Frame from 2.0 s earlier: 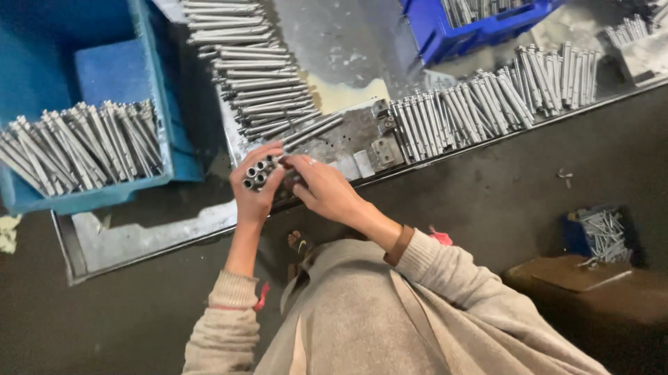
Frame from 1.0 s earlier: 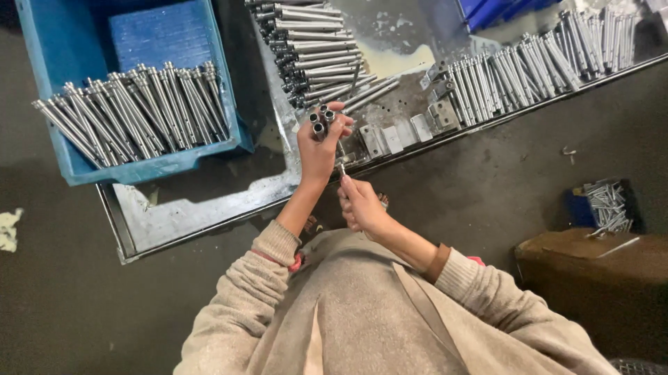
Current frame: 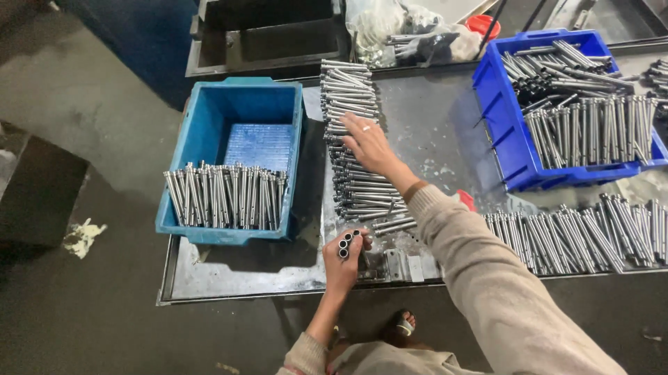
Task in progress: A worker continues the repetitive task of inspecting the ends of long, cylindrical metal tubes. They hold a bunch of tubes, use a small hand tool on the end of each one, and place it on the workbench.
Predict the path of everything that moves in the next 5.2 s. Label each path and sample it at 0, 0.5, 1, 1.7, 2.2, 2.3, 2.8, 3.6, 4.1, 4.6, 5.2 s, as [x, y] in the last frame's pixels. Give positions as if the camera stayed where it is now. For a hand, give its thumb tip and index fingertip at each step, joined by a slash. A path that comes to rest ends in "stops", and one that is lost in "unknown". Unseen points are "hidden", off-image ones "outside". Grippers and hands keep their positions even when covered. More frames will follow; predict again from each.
steel tube: hidden hidden hidden [363, 295] [385, 300] [425, 265] [444, 284] hidden hidden hidden hidden
steel tube: hidden hidden hidden hidden hidden hidden hidden [389, 255] [363, 305] [353, 313] [436, 263]
left hand: [359, 235]/[368, 236] [360, 233]/[372, 235] [363, 237]/[379, 227] [349, 234]/[371, 236] [350, 238]/[376, 241] [354, 238]/[378, 238] [350, 237]/[368, 229] [348, 238]/[373, 228] [349, 239]/[378, 229] [347, 236]/[374, 227] [345, 236]/[367, 224]
right hand: [345, 138]/[342, 118] [389, 133]/[386, 137] [372, 255]/[371, 249] [363, 284]/[357, 302] [390, 300]/[380, 286] [418, 271]/[414, 261] [425, 279]/[425, 275] [387, 259]/[375, 266] [362, 278]/[355, 297] [355, 319]/[355, 322] [408, 274]/[410, 270]

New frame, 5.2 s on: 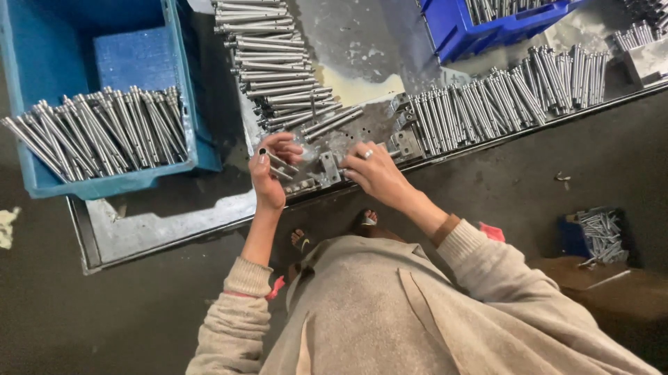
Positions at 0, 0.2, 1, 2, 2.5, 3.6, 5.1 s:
steel tube: [374, 161] [402, 160] hidden hidden hidden hidden hidden
steel tube: hidden hidden [304, 211] [301, 204] [339, 193] hidden hidden
steel tube: hidden hidden hidden hidden hidden [293, 160] [361, 169]
left hand: [265, 155]/[291, 137] [264, 155]/[284, 131] [263, 154]/[297, 136] [262, 147]/[300, 142] [259, 147]/[299, 140] [291, 155]/[292, 138] [254, 149]/[299, 146]
right hand: [348, 180]/[349, 175] [395, 156]/[391, 150] [308, 201]/[303, 219] [299, 201]/[303, 224] [341, 199]/[329, 187] [309, 159]/[303, 140] [354, 178]/[351, 170]

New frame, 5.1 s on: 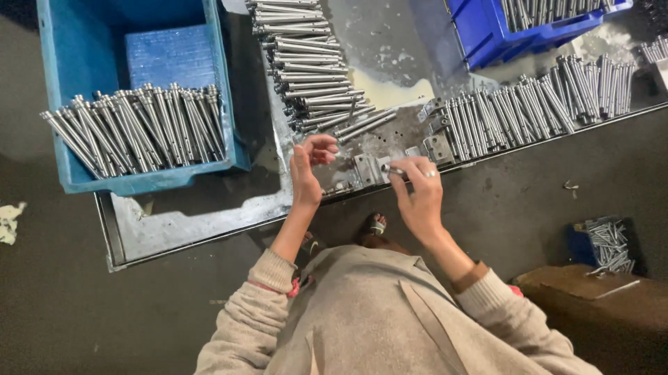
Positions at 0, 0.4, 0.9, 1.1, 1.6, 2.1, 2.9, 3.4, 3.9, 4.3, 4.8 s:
large bunch of steel tubes: hidden hidden hidden hidden hidden [180, 108] [141, 131] [318, 152] [311, 147] [308, 150] [304, 154]
steel tube: hidden hidden hidden hidden hidden hidden hidden hidden [379, 151] [335, 221] [340, 224]
left hand: [294, 147]/[335, 145] [291, 150]/[329, 143] [274, 140]/[270, 134] [208, 118]/[123, 114] [185, 119]/[105, 115] [195, 118]/[153, 104] [141, 127]/[133, 105] [341, 164]/[319, 132] [335, 157]/[320, 130] [332, 156]/[320, 135] [336, 162]/[321, 146]
right hand: [388, 179]/[387, 170] [381, 180]/[384, 177] [471, 123]/[492, 93] [443, 140]/[452, 121] [425, 133]/[417, 133] [418, 151]/[408, 151] [429, 166]/[420, 165] [343, 162]/[333, 144] [362, 158]/[349, 163] [332, 199]/[327, 219] [331, 194]/[333, 217]

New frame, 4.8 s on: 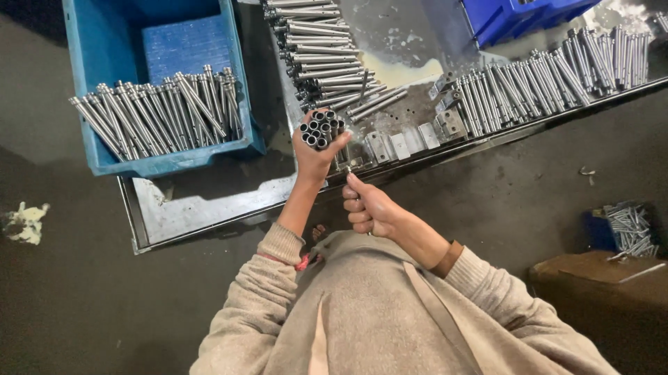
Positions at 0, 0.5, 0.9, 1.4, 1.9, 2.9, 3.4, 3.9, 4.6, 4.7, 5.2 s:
steel tube: [359, 200] [359, 197] [360, 199] [389, 120] [305, 12] hidden hidden hidden hidden hidden hidden
steel tube: hidden hidden hidden hidden hidden [355, 200] [414, 141] stops
left hand: [355, 136]/[339, 121] [353, 137]/[337, 120] [347, 135]/[334, 122] [339, 135]/[325, 125] [346, 127]/[332, 123] [343, 136]/[332, 127] [355, 138]/[340, 126] [348, 131]/[338, 127] [341, 131]/[330, 128] stops
right hand: [349, 171]/[352, 193] [354, 178]/[343, 193] [353, 178]/[349, 195] [390, 133]/[389, 136] [332, 29]/[317, 16] [349, 179]/[345, 196] [404, 149]/[401, 139] [391, 155]/[390, 151] [393, 154]/[396, 152] stops

